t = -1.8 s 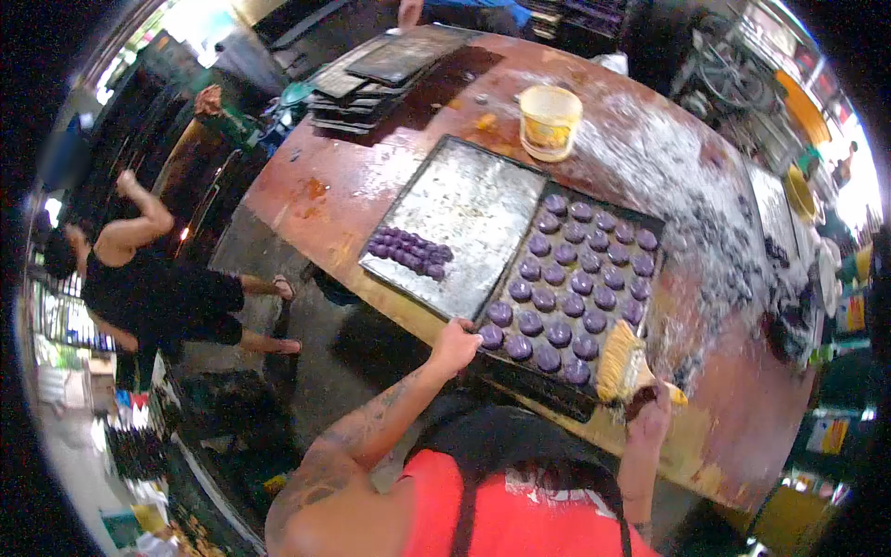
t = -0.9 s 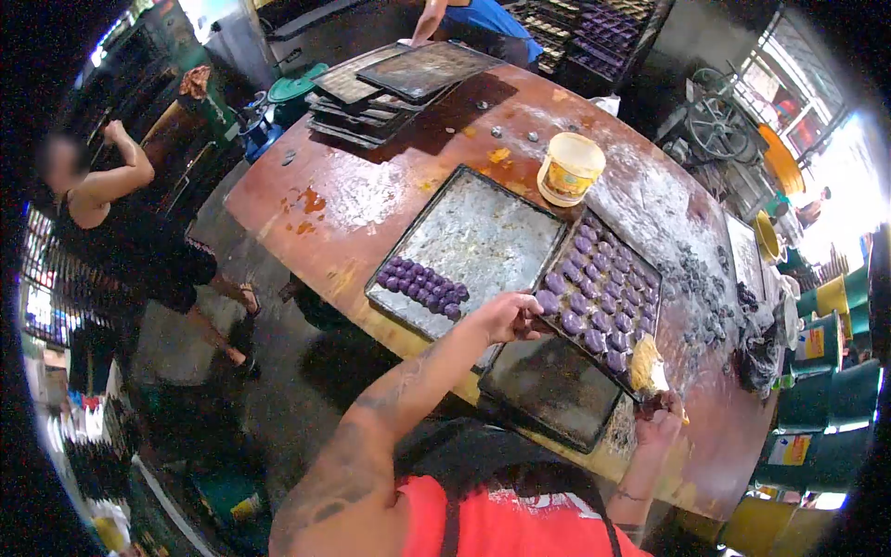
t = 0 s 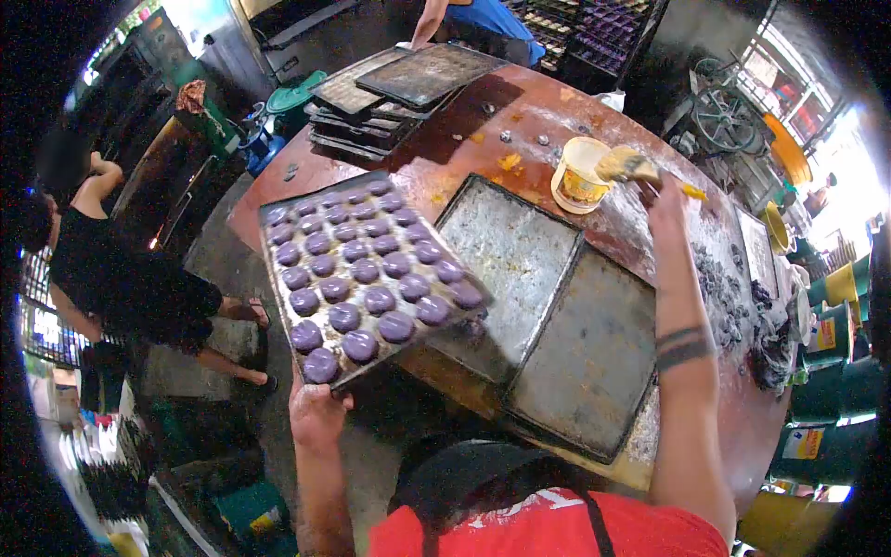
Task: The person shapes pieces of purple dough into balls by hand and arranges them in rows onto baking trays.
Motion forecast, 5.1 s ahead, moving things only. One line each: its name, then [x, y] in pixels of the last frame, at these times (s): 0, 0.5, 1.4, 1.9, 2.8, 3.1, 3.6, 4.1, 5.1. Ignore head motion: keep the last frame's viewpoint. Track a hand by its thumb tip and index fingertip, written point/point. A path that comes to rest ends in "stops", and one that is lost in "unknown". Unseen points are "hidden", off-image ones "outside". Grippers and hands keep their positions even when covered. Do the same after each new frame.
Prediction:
baking tray full of purple buns: [362, 276] [318, 236] [326, 231] stops
purple dough ball: hidden hidden [475, 309] [569, 354] [663, 363] [670, 350] [666, 384] [618, 438] [607, 443]
left hand: [321, 390]/[307, 346] [322, 305]/[309, 288] [471, 329]/[467, 315] [577, 357]/[574, 346] [664, 356]/[666, 348] [663, 351]/[663, 334] [669, 388]/[674, 377] [611, 408]/[617, 371] [485, 301]/[481, 296]
right hand: [662, 170]/[659, 169] [617, 247]/[615, 243] [674, 395]/[680, 387] [683, 399]/[675, 398] [664, 358]/[666, 346] [674, 358]/[683, 342] [653, 385]/[671, 368] [621, 438]/[622, 434] [666, 416]/[667, 411]

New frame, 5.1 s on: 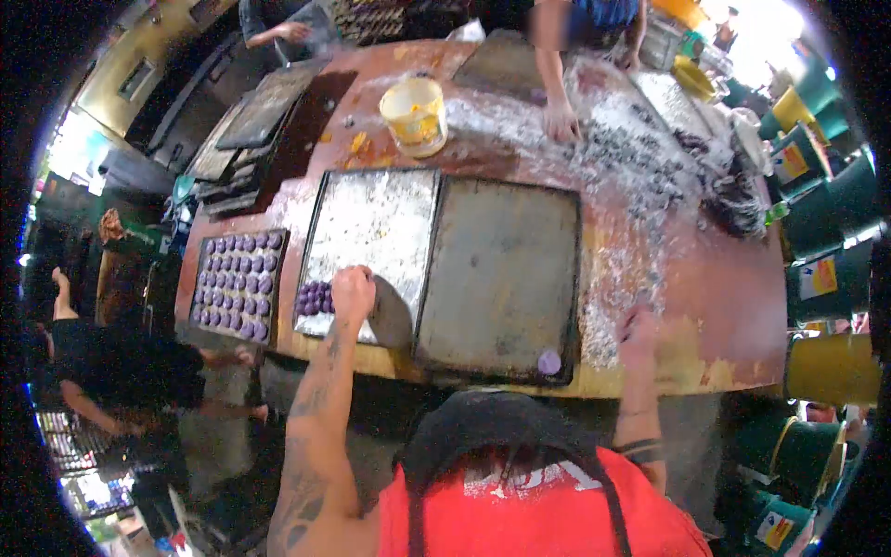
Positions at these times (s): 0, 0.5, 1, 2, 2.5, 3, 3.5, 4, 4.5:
purple dough ball: hidden [508, 281] [530, 264] [547, 286] [549, 314] [551, 338] stops
purple dough ball: hidden hidden hidden hidden hidden hidden [500, 271] [539, 253] [514, 250]
left hand: [369, 277]/[365, 274] [506, 279]/[510, 263] [518, 267]/[517, 253] [532, 304]/[536, 275] [506, 339]/[516, 316] [361, 293]/[357, 289] [491, 271]/[491, 259] [527, 258]/[528, 240] [525, 254]/[522, 235]
right hand: [620, 308]/[620, 302] [515, 289]/[509, 269] [535, 266]/[535, 251] [543, 295]/[553, 279] [548, 363]/[548, 334] [654, 304]/[657, 295] [517, 281]/[513, 266] [537, 253]/[535, 239] [530, 270]/[526, 242]

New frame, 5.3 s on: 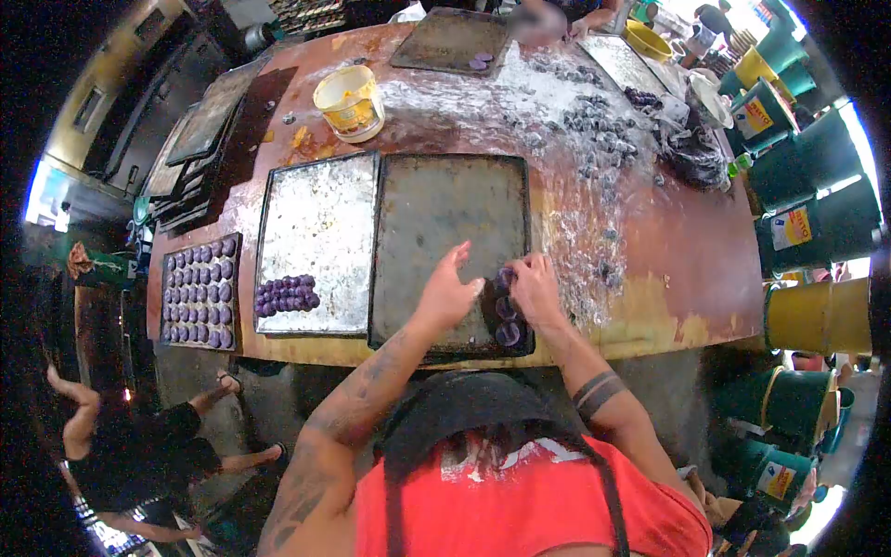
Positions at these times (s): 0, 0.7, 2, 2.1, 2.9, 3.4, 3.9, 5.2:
purple dough ball: hidden hidden [520, 241] [516, 238] [504, 257] [518, 237] [507, 251] [507, 251]
left hand: [478, 281]/[463, 246] [310, 283]/[299, 281] [519, 240]/[517, 232] [522, 237]/[521, 230] [512, 256]/[515, 244] [515, 261]/[503, 234] [409, 315]/[391, 296] [432, 248]/[432, 234]
right hand: [514, 281]/[515, 267] [597, 284]/[597, 269] [526, 244]/[524, 231] [532, 245]/[529, 232] [496, 276]/[503, 255] [518, 248]/[521, 230] [509, 257]/[513, 238] [447, 253]/[448, 233]

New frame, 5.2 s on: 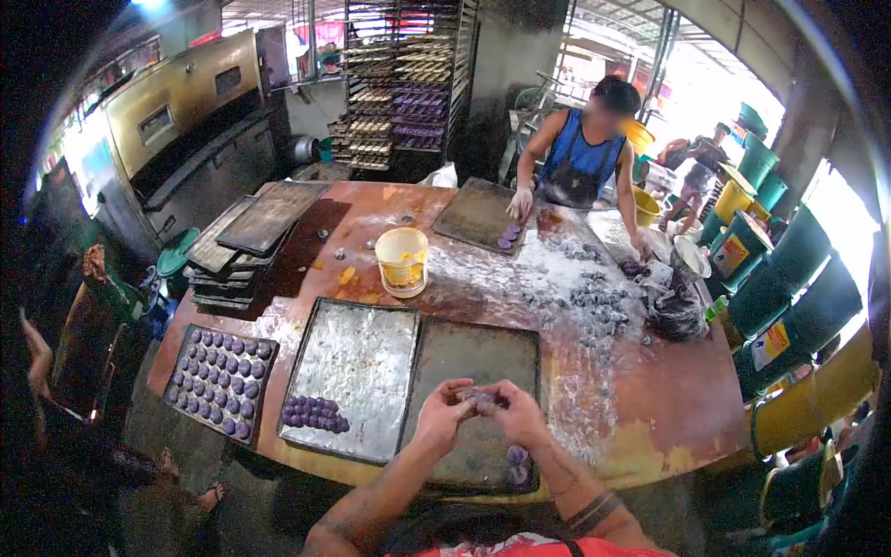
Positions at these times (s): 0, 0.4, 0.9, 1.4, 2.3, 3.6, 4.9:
purple dough ball: [482, 400] [493, 373] [514, 400] [521, 386] stops
purple dough ball: hidden hidden hidden hidden [413, 394] [484, 403] [520, 367]
left hand: [475, 398]/[474, 388] [488, 377]/[483, 367] [509, 402]/[508, 395] [488, 431]/[474, 405] [415, 395]/[415, 384] [491, 405]/[491, 391] [465, 456]/[457, 441]
right hand: [481, 404]/[482, 388] [500, 382]/[499, 363] [495, 406]/[507, 395] [528, 390]/[530, 380] [523, 402]/[524, 394] [465, 415]/[471, 395] [486, 309]/[483, 296]

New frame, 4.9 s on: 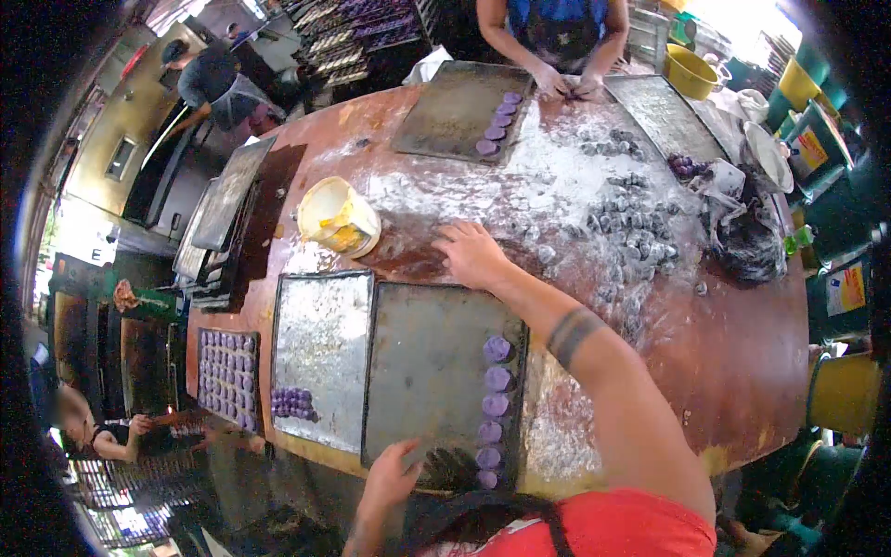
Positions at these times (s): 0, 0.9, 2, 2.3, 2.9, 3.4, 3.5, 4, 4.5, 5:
purple dough ball: hidden hidden [363, 424] [365, 440] [397, 399] [453, 401] [473, 390] [485, 356] [497, 320] [497, 320]
left hand: [419, 465]/[413, 444] [415, 441]/[412, 424] [350, 434]/[354, 418] [344, 446]/[349, 432] [364, 424]/[373, 406] [444, 423]/[444, 401] [467, 425]/[457, 387] [389, 469]/[383, 451] [303, 416]/[301, 415] [355, 390]/[353, 381]
right hand: [452, 262]/[448, 241] [676, 275]/[689, 260] [342, 446]/[337, 435] [342, 462]/[340, 447] [359, 464]/[345, 449] [448, 438]/[456, 413] [466, 411]/[469, 391] [491, 342]/[494, 311] [582, 362]/[579, 350] [394, 443]/[401, 423]

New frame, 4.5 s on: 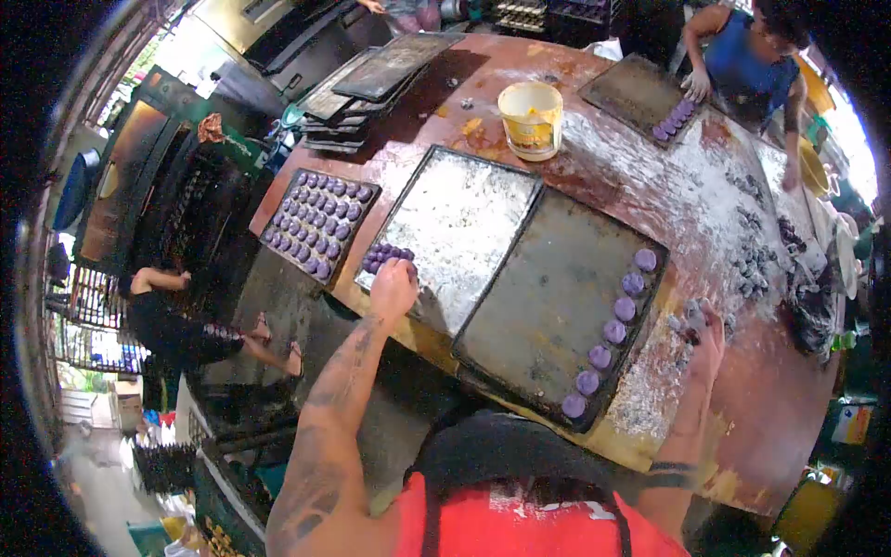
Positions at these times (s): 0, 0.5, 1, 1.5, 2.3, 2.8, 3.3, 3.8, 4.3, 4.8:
purple dough ball: hidden [505, 265] [556, 299] [557, 291] [570, 382] [553, 389] stops
left hand: [410, 275]/[409, 274] [503, 262]/[503, 254] [551, 303]/[554, 282] [555, 284]/[562, 275] [543, 362]/[556, 328] [507, 349]/[517, 333] [511, 336]/[518, 326] [546, 362]/[554, 351] [411, 273]/[407, 271] [471, 257]/[470, 251]
right hand: [699, 322]/[699, 312] [555, 312]/[571, 295] [558, 309]/[564, 293] [557, 303]/[564, 285] [568, 381]/[576, 376] [558, 399]/[572, 373] unknown

